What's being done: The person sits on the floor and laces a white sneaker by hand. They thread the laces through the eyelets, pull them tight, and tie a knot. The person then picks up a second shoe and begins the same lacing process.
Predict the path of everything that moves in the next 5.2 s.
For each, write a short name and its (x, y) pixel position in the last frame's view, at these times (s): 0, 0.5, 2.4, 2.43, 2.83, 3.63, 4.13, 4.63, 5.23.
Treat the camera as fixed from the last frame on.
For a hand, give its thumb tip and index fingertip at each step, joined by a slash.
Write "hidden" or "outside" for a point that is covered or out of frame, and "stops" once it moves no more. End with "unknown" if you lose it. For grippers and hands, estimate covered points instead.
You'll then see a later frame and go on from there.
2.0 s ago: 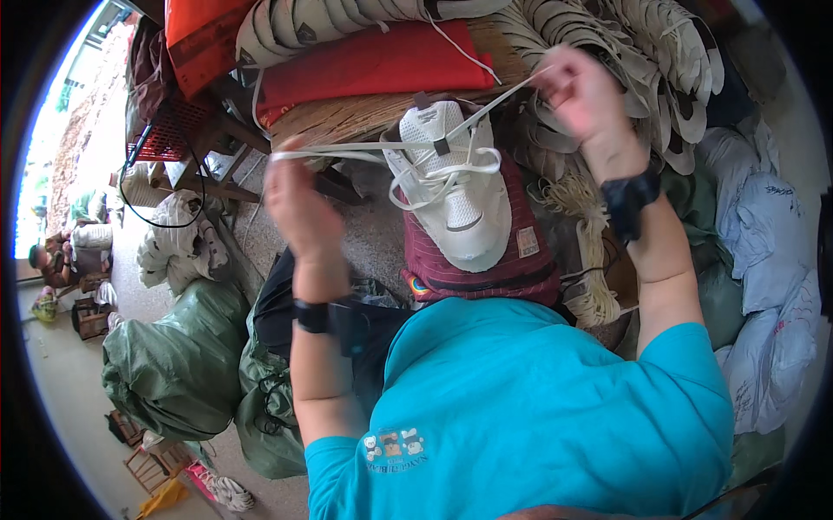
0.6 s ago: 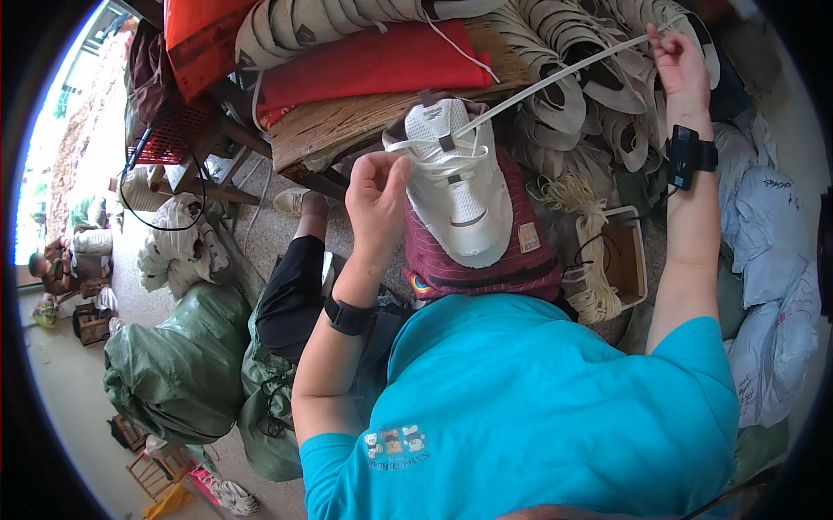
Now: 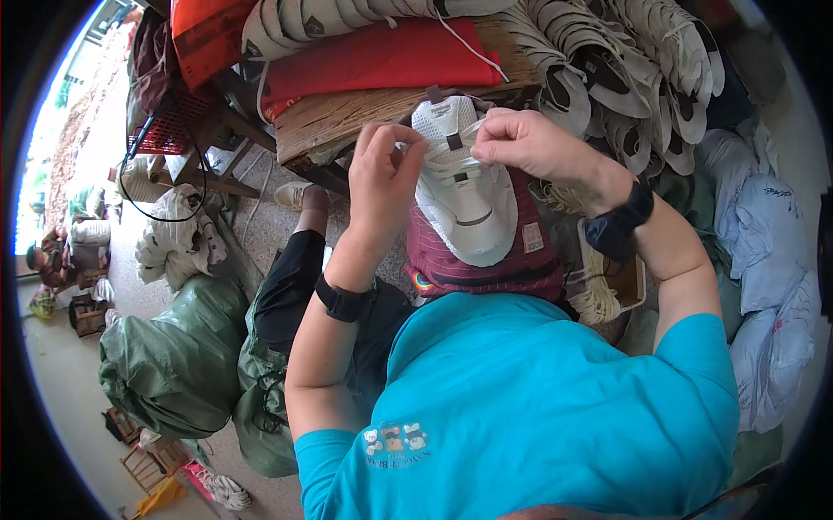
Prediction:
left hand: (422, 150)/(415, 143) (371, 147)/(368, 147) (387, 155)/(387, 152) (385, 153)/(385, 150) (382, 166)/(385, 156) (335, 140)/(331, 114) (267, 204)/(267, 194) (263, 207)/(259, 196) (403, 163)/(401, 157)
right hand: (477, 157)/(487, 158) (481, 143)/(485, 136) (472, 128)/(473, 121) (472, 127)/(473, 122) (489, 129)/(485, 125) (471, 141)/(464, 130) (559, 143)/(555, 144) (581, 126)/(573, 119) (489, 130)/(490, 122)

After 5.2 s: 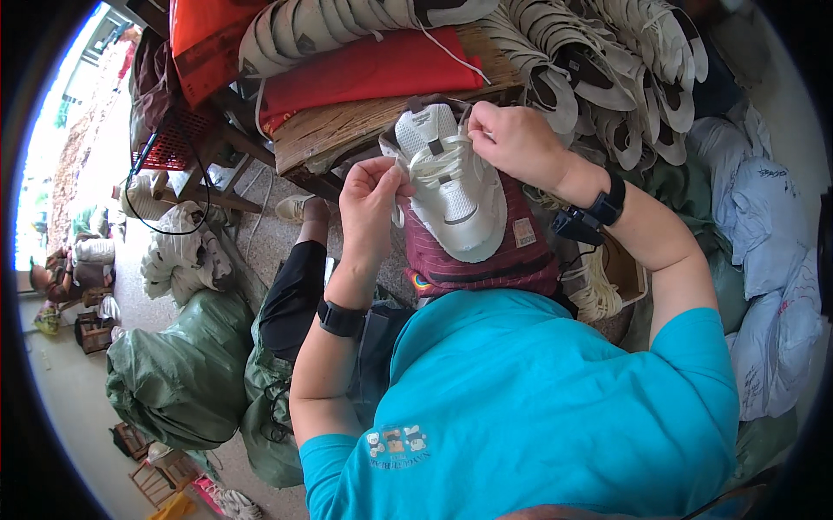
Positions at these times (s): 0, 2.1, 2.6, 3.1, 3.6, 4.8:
white shoelace: (437, 161) (444, 144) (422, 132) (435, 152) (438, 155) (433, 150)
left hand: (395, 167)/(394, 162) (436, 105)/(435, 108) (349, 58)/(375, 52) (343, 155)/(348, 141) (373, 161)/(374, 158) (386, 153)/(386, 136)
right hand: (475, 131)/(475, 123) (432, 69)/(433, 80) (393, 96)/(371, 114) (493, 89)/(487, 104) (483, 132)/(493, 143) (482, 129)/(475, 118)

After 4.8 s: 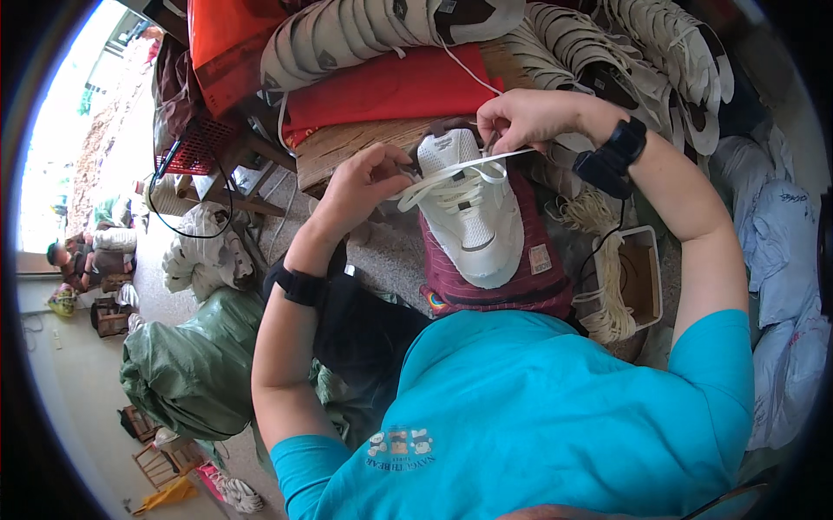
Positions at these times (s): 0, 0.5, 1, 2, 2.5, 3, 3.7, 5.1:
white sneaker upper: (469, 208) (469, 210) (471, 208) (389, 29) (348, 84) (362, 91) (321, 24) hidden
white shoelace: (453, 175) (452, 179) (454, 172) (302, 69) hidden hidden hidden (338, 56)
white shoelace end: (281, 123) (281, 123) (281, 123) (284, 122) (287, 124) (289, 103) hidden hidden
left hand: (406, 176)/(406, 159) (416, 170)/(407, 176) (413, 132)/(413, 134) (274, 142)/(268, 139) (285, 146)/(291, 150) (302, 102)/(322, 102) (232, 72)/(272, 48) (271, 261)/(277, 266)
right hand: (502, 156)/(496, 143) (480, 162)/(492, 149) (461, 104)/(477, 102) outside/(362, 13) (320, 76)/(317, 97) (301, 105)/(307, 133) (309, 93)/(297, 77) (392, 79)/(381, 71)

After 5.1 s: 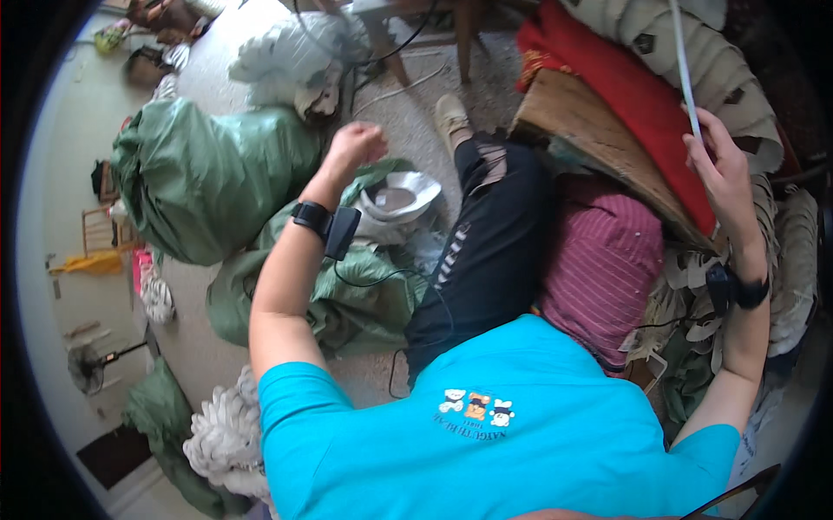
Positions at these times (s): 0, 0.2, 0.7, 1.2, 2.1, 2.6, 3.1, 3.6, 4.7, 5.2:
white shoelace: (685, 71) (680, 88) (637, 87) stops
white sneaker upper: (397, 198) (404, 197) (382, 161) (569, 230) (634, 292) (619, 263) (617, 258) (615, 260) (675, 301) (675, 301)
white shoelace: hidden hidden hidden hidden hidden hidden hidden (640, 345) (666, 347) (655, 300)
left hand: (381, 128)/(382, 136) (383, 205)/(379, 205) (372, 174)/(371, 172) (520, 208)/(519, 200) (646, 237)/(653, 185) (624, 215)/(615, 170) (625, 215)/(612, 167) (626, 215)/(614, 169) (647, 357)/(677, 328) (605, 300)/(603, 303)
right hand: (690, 134)/(684, 112) (685, 178)/(679, 158) (655, 213)/(646, 199) (530, 244)/(552, 140) (663, 246)/(690, 213) (678, 300)/(671, 290) (626, 341)/(628, 344) (642, 354)/(639, 354) (668, 364)/(663, 350) (707, 320)/(702, 319)

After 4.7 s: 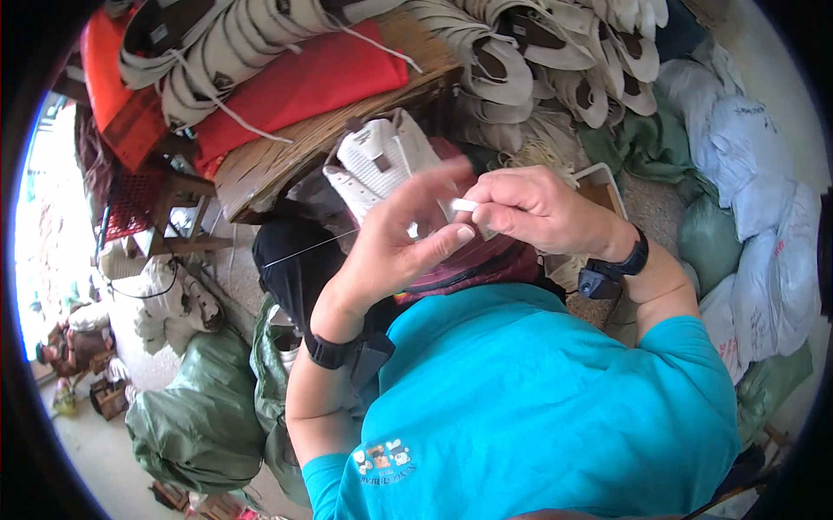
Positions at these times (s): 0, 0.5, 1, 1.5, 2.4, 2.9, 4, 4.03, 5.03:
white sneaker upper: (391, 169) (391, 169) (391, 169) (387, 191) (388, 191) (390, 193) (398, 192) stops
white shoelace: (462, 207) (440, 179) (412, 201) (414, 191) (418, 189) (414, 191) (416, 186) (416, 187) (406, 195)
left hand: (462, 235)/(461, 178) (367, 252)/(380, 252) (405, 203)/(408, 208) (408, 214)/(399, 197) (412, 214)/(391, 199) (392, 207)/(388, 200) (282, 227)/(283, 209) (298, 221)/(301, 205) (385, 214)/(393, 228)
right hand: (483, 214)/(469, 210) (536, 113)/(534, 117) (427, 199)/(416, 192) (431, 188)/(432, 180) (417, 191)/(419, 182) (414, 196)/(409, 189) (581, 160)/(576, 152) (586, 161)/(581, 153) (436, 170)/(437, 174)

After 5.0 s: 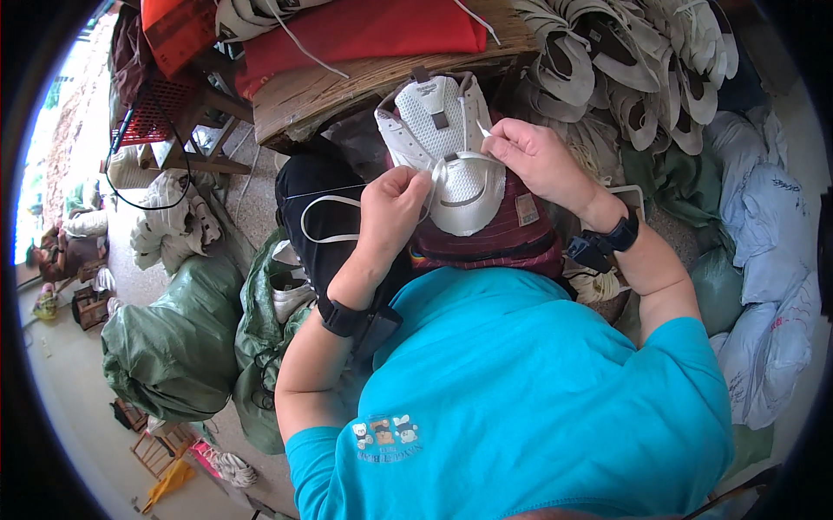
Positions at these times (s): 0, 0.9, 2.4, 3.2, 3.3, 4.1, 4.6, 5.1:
white shoelace: (452, 159) (453, 158) (470, 160) (441, 122) (440, 121) (497, 72) (410, 143) (411, 145)
left hand: (425, 173)/(430, 189) (431, 169)/(434, 188) (429, 156)/(419, 155) (431, 121)/(432, 119) (434, 122)/(435, 119) (469, 167)/(497, 158) (358, 129)/(377, 141) (406, 170)/(388, 171)
right hand: (490, 142)/(488, 147) (479, 148)/(491, 164) (481, 147)/(470, 127) (446, 106)/(438, 110) (445, 110)/(437, 112) unknown

